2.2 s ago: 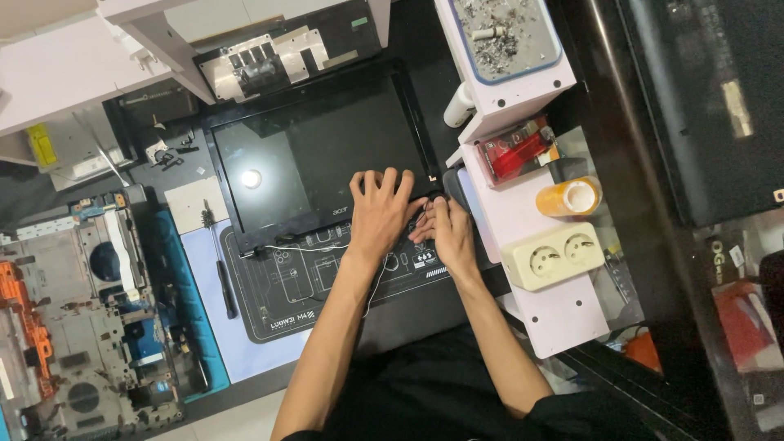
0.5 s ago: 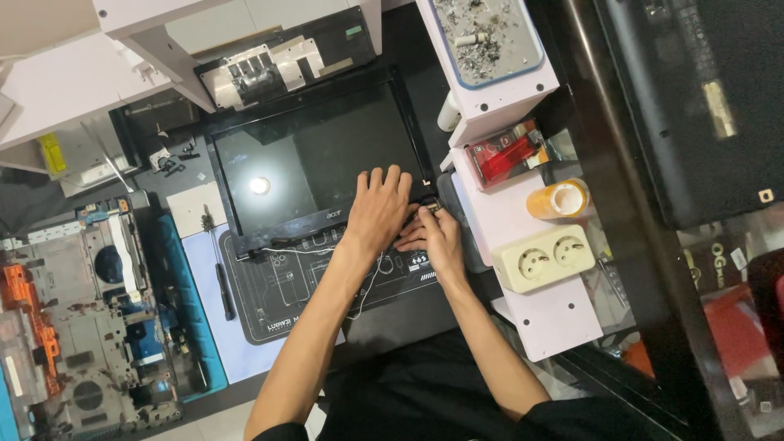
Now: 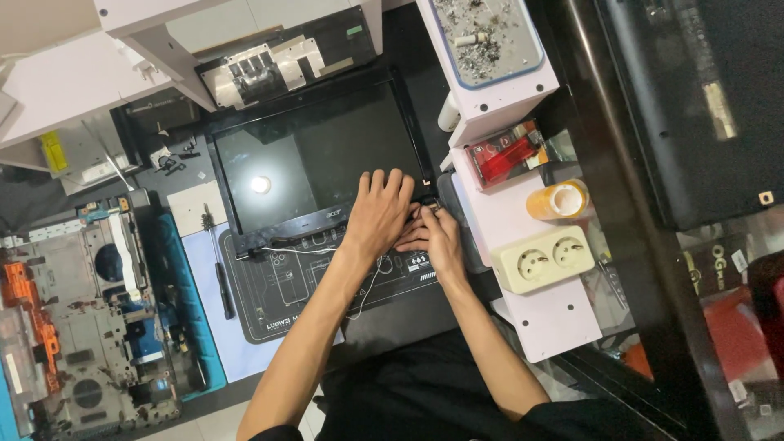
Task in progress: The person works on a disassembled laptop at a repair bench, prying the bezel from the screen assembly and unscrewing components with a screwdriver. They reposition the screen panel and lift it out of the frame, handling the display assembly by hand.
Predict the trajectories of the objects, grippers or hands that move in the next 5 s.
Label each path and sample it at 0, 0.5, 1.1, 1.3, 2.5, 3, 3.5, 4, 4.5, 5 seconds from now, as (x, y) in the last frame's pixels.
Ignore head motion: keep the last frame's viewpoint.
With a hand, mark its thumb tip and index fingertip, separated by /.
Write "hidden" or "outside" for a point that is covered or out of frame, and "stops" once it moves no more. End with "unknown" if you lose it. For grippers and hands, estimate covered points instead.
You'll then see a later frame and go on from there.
black Acer screen bezel: (333, 214) (334, 215) (332, 216) (332, 215) (329, 216) (324, 214) (301, 226) (316, 213) (310, 208) (319, 208)
left hand: (412, 202)/(400, 184) (415, 204)/(402, 181) (415, 205)/(409, 178) (413, 207)/(409, 181) (413, 207)/(406, 180) (417, 202)/(408, 170) (392, 207)/(363, 191) (355, 220)/(342, 192) (257, 272)/(230, 225) (242, 264)/(234, 232)
right hand: (426, 207)/(412, 214) (428, 207)/(416, 220) (426, 208)/(414, 221) (426, 207)/(414, 221) (426, 207)/(418, 222) (427, 205)/(409, 214) (414, 211)/(400, 238) (372, 223)/(373, 209) (356, 210)/(358, 190) (340, 201)/(340, 191)

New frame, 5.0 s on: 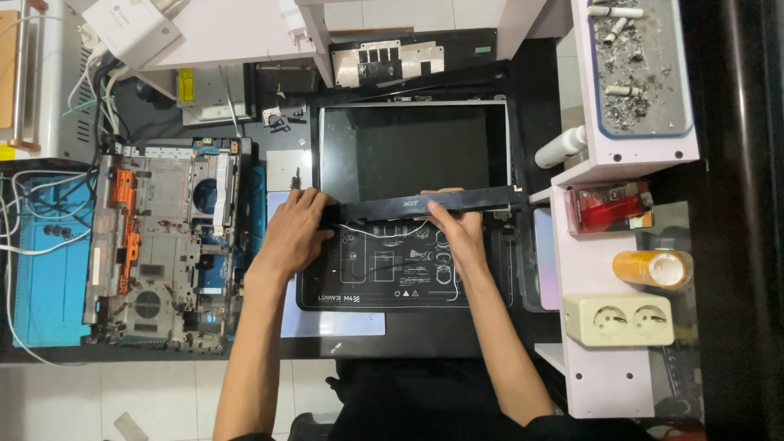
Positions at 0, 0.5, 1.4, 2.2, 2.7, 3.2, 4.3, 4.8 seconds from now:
black Acer screen bezel: (410, 205) (414, 199) (410, 217) (330, 249) (238, 255) (232, 252) (223, 248) (223, 248)
left hand: (326, 234)/(330, 203) (316, 236)/(334, 193) (298, 215)/(285, 196) (189, 300)/(173, 287) (139, 379)/(125, 377) (141, 381)/(125, 384) (288, 266)/(281, 247) (315, 239)/(321, 224)
right hand: (432, 204)/(433, 195) (441, 196)/(432, 198) (440, 212)/(434, 203) (389, 165)/(390, 133) (186, 155)/(169, 134) (178, 169)/(154, 154) (391, 212)/(388, 190) (381, 234)/(377, 207)

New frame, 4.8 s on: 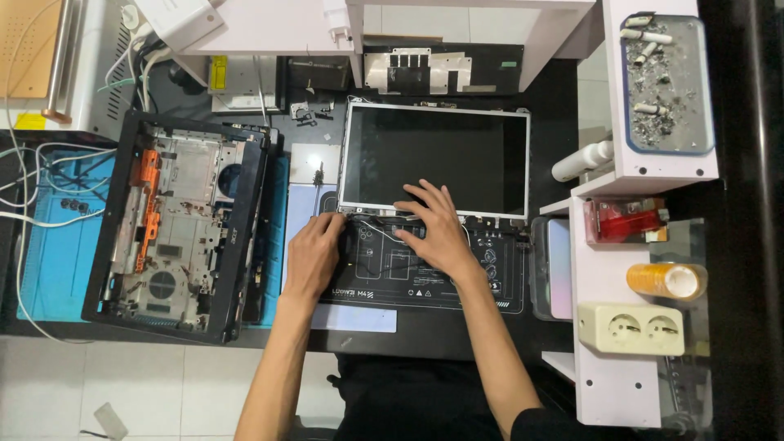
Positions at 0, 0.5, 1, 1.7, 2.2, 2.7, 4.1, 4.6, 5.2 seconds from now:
thin white antenna wire: (398, 240) (398, 240) (398, 240) (389, 228) (454, 225) (363, 248) (384, 242) (379, 234) (375, 249)
left hand: (333, 234)/(341, 220) (332, 229)/(340, 222) (336, 228)/(342, 226) (343, 224)/(342, 226) (341, 225)/(344, 224) (358, 236)/(357, 221) (385, 267)/(385, 259) (369, 259)/(368, 250) (363, 238)/(359, 237)
right hand: (397, 236)/(395, 209) (399, 233)/(398, 206) (400, 233)/(397, 205) (387, 234)/(396, 222) (375, 206)/(379, 210) (367, 266)/(373, 263) (374, 249)/(379, 239) (370, 235)/(366, 230) (379, 261)/(376, 254)

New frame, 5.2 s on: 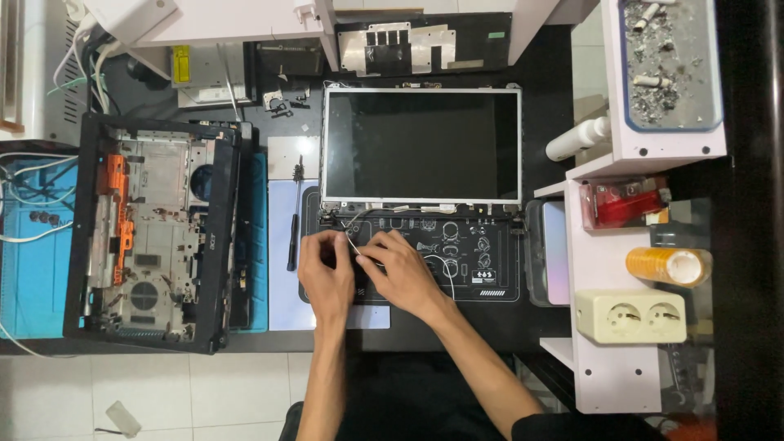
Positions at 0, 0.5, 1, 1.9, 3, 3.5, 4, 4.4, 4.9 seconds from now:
thin white antenna wire: (355, 247) (371, 251) (394, 259) (450, 258) stops
left hand: (343, 236)/(338, 234) (339, 218)/(335, 216) (342, 218)/(337, 213) (361, 217)/(356, 206) (414, 221)/(413, 210) (415, 216)/(415, 212) (438, 221)/(434, 213) (435, 213)/(433, 207) (410, 249)/(411, 232)
right hand: (362, 260)/(358, 252) (368, 253)/(371, 251) (399, 231)/(399, 223) (403, 213)/(404, 214) (462, 228)/(468, 206) (471, 224)/(478, 199) (478, 226)/(485, 206) (474, 222)/(478, 205) (411, 236)/(399, 209)

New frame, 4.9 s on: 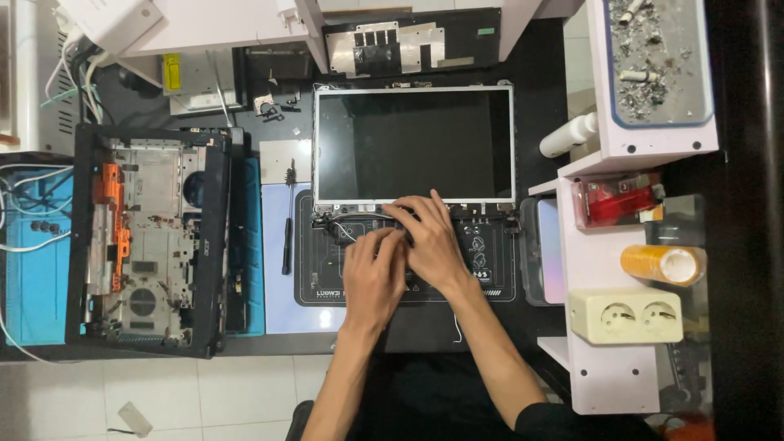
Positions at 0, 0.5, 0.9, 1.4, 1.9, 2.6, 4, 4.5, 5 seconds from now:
black-handled screwdriver: (289, 227) (289, 227) (289, 227) (289, 227) (289, 227) (289, 227) (283, 224) (273, 217) (260, 200)
thin white antenna wire: (349, 234) (374, 255) (372, 264) (350, 301) (363, 304) (356, 308) (372, 298) (382, 296) (382, 296)
left hand: (399, 247)/(399, 231) (340, 244)/(333, 246) (352, 243)/(346, 246) (333, 242)/(325, 244) (313, 231)/(321, 227) (334, 242)/(335, 233) (284, 236)/(280, 234) (273, 234)/(267, 232) (244, 211)/(242, 203)
right hand: (401, 234)/(388, 208) (375, 227)/(369, 215) (376, 271)/(377, 264) (357, 309)/(357, 303) (346, 224)/(326, 192) (353, 242)/(352, 232) (344, 231)/(343, 220) (336, 224)/(334, 205) (344, 221)/(337, 211)

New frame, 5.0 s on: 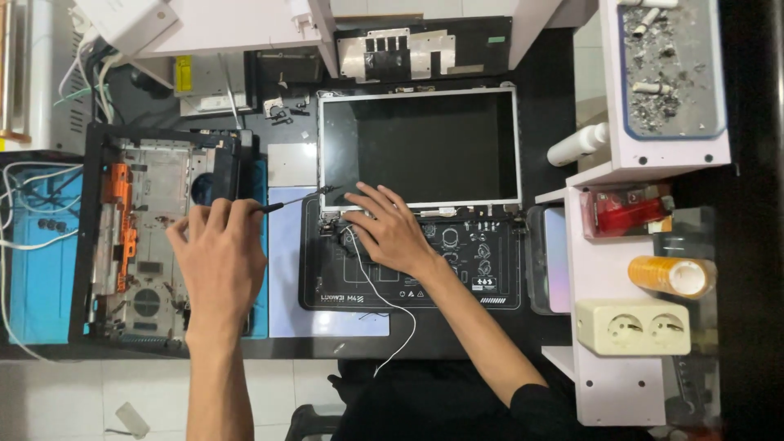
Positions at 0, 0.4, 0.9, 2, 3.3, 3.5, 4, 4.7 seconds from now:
black-handled screwdriver: (272, 207) (275, 205) (277, 207) (313, 208) (321, 206) (327, 209) (318, 208) (318, 200)
left hand: (256, 218)/(254, 209) (257, 213)/(257, 205) (253, 215)/(263, 206) (293, 214)/(296, 207) (297, 200)/(302, 193) (297, 209)/(311, 189) (289, 200)/(296, 189) (287, 206)/(297, 189)

